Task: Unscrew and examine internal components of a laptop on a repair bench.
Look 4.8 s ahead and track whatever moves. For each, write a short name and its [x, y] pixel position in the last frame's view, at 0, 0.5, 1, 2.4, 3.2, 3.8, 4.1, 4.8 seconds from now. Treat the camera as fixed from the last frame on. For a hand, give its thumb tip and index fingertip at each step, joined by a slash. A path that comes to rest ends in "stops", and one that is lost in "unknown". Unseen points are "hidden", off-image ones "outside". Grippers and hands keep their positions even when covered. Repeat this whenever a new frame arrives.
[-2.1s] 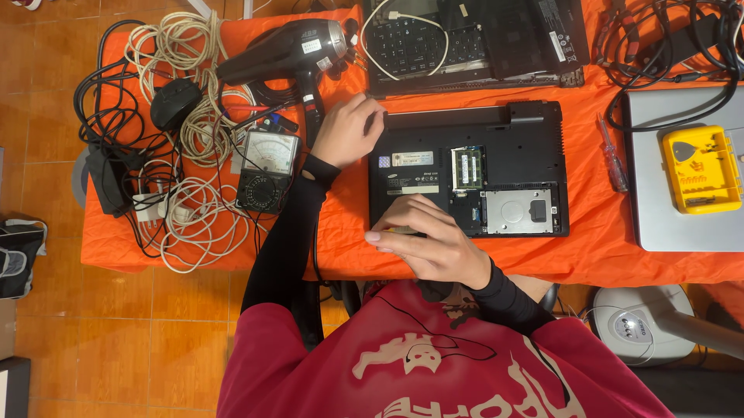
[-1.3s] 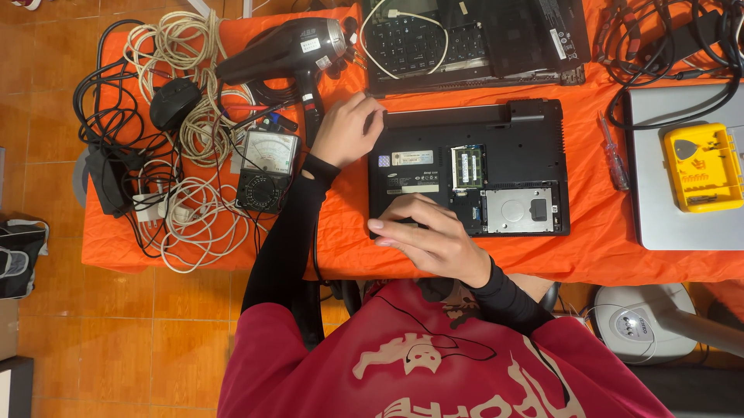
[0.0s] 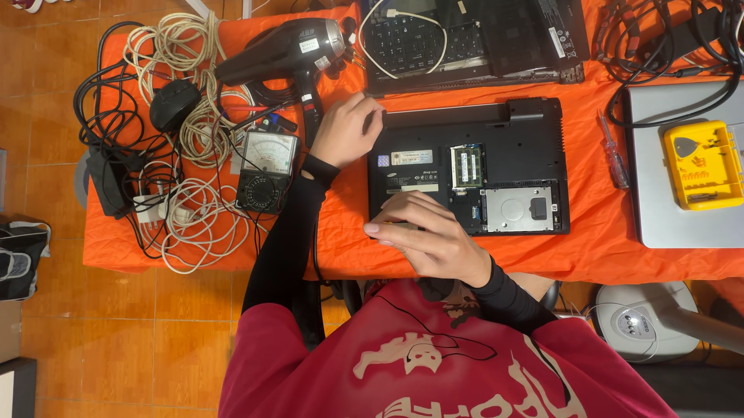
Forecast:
long screwdriver with red and yellow handle: [391, 225] [389, 222] [389, 222] [385, 232] [383, 232] [380, 235] [389, 223] [556, 175]
left hand: [378, 116]/[378, 116] [377, 116]/[378, 115] [377, 116]/[378, 115] [377, 118]/[376, 118] [374, 119]/[375, 118] [374, 117]/[373, 116] [354, 122]/[351, 99] [397, 243]/[333, 190]
right hand: [378, 240]/[367, 226] [379, 238]/[368, 223] [377, 240]/[368, 223] [378, 239]/[374, 217] [381, 237]/[373, 220] [374, 242]/[370, 223] [388, 225]/[385, 205] [597, 176]/[637, 170]

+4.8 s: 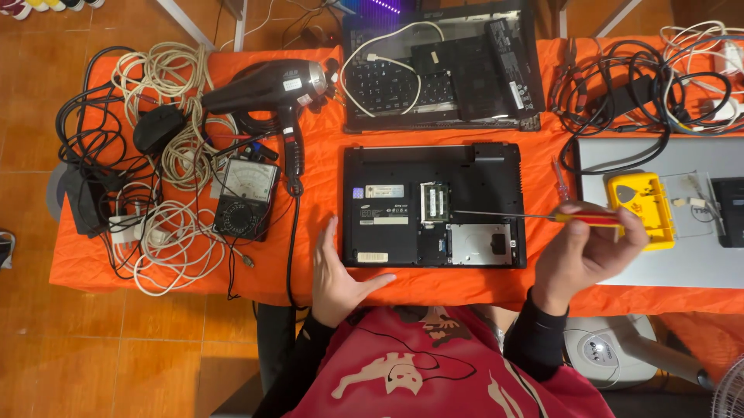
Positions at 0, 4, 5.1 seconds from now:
long screwdriver with red and yellow handle: [542, 216] [565, 198] [576, 201]
right hand: [579, 220]/[615, 217] [599, 202]/[634, 194] [624, 206]/[657, 200]

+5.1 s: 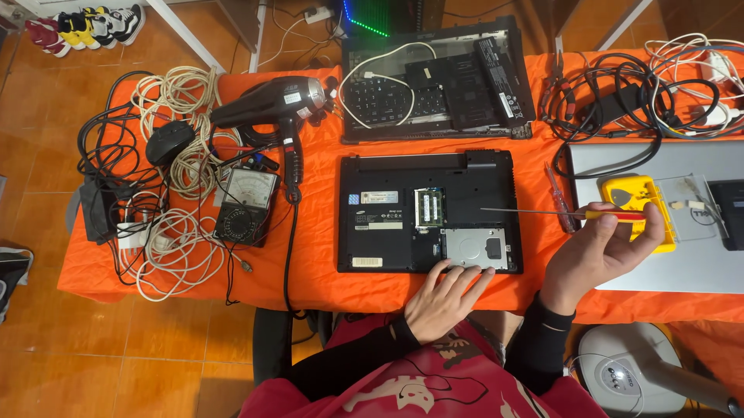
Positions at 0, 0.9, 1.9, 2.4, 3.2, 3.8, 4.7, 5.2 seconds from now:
left hand: [466, 294]/[487, 267] [469, 288]/[497, 267] [470, 286]/[499, 269] stops

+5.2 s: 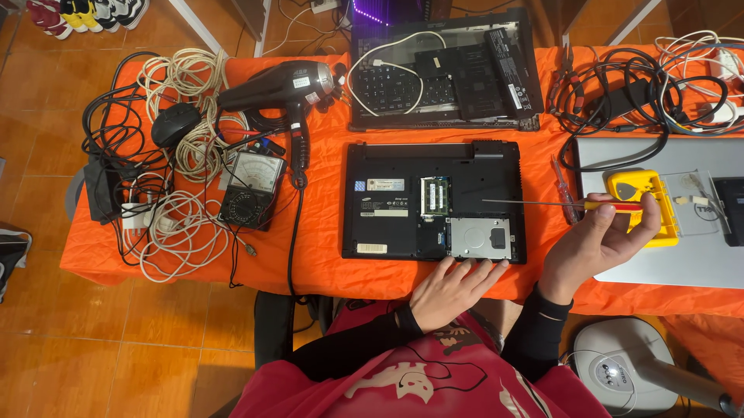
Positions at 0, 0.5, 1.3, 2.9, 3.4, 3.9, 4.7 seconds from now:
long screwdriver with red and yellow handle: [566, 203] [586, 217] outside hidden outside outside [723, 248]
left hand: [473, 284]/[503, 260] [475, 284]/[507, 263] [428, 300]/[413, 258] [398, 302]/[395, 285] [408, 289]/[397, 273] [395, 294]/[398, 278] [390, 279]/[405, 270]
right hand: [608, 205]/[642, 201] [637, 222]/[676, 220] outside unknown

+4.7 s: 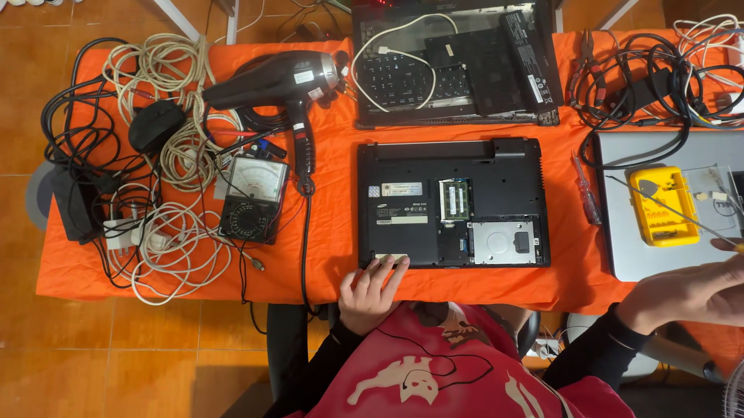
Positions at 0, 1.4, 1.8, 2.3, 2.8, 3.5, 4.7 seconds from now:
long screwdriver with red and yellow handle: [703, 228] [598, 206] [587, 206] [574, 208] [561, 211] [560, 213] [527, 194]
left hand: [386, 267]/[402, 257] [413, 277]/[405, 248] [413, 277]/[405, 248] [414, 276]/[406, 248] [406, 278]/[411, 253] [403, 250]/[387, 216] [386, 213]/[374, 186]
right hand: outside/[720, 252] [646, 220]/[678, 225] [634, 219]/[665, 223] [620, 218]/[649, 222] [603, 221]/[633, 221] [594, 221]/[631, 222] [569, 199]/[600, 192]

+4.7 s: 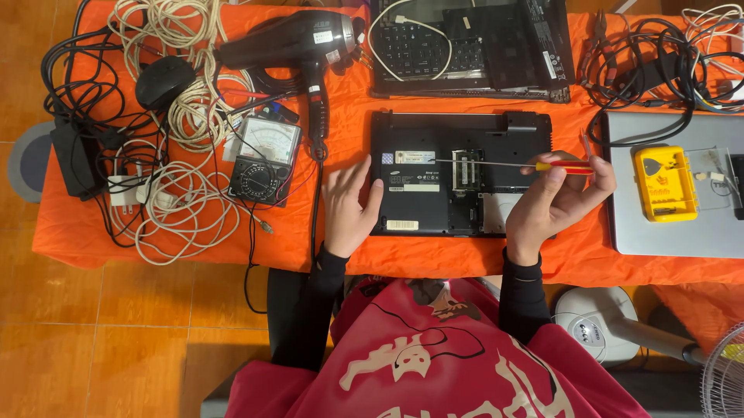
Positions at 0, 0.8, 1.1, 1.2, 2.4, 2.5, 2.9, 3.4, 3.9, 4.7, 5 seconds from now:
left hand: [379, 184]/[368, 157] [377, 182]/[370, 162] [376, 182]/[370, 163] [376, 182]/[370, 162] [377, 181]/[371, 162] [377, 181]/[371, 162] [376, 181]/[371, 163] [378, 185]/[372, 175] [377, 184]/[371, 173] [394, 196]/[371, 172] [396, 196]/[372, 172]
right hand: [560, 168]/[588, 162] [558, 167]/[586, 161] [560, 167]/[587, 162] [560, 167]/[587, 162] [559, 168]/[588, 163] [559, 169]/[588, 163] [558, 168]/[587, 162] [564, 165]/[594, 157] [564, 167]/[593, 157] [567, 162]/[598, 154] [568, 156]/[602, 147]

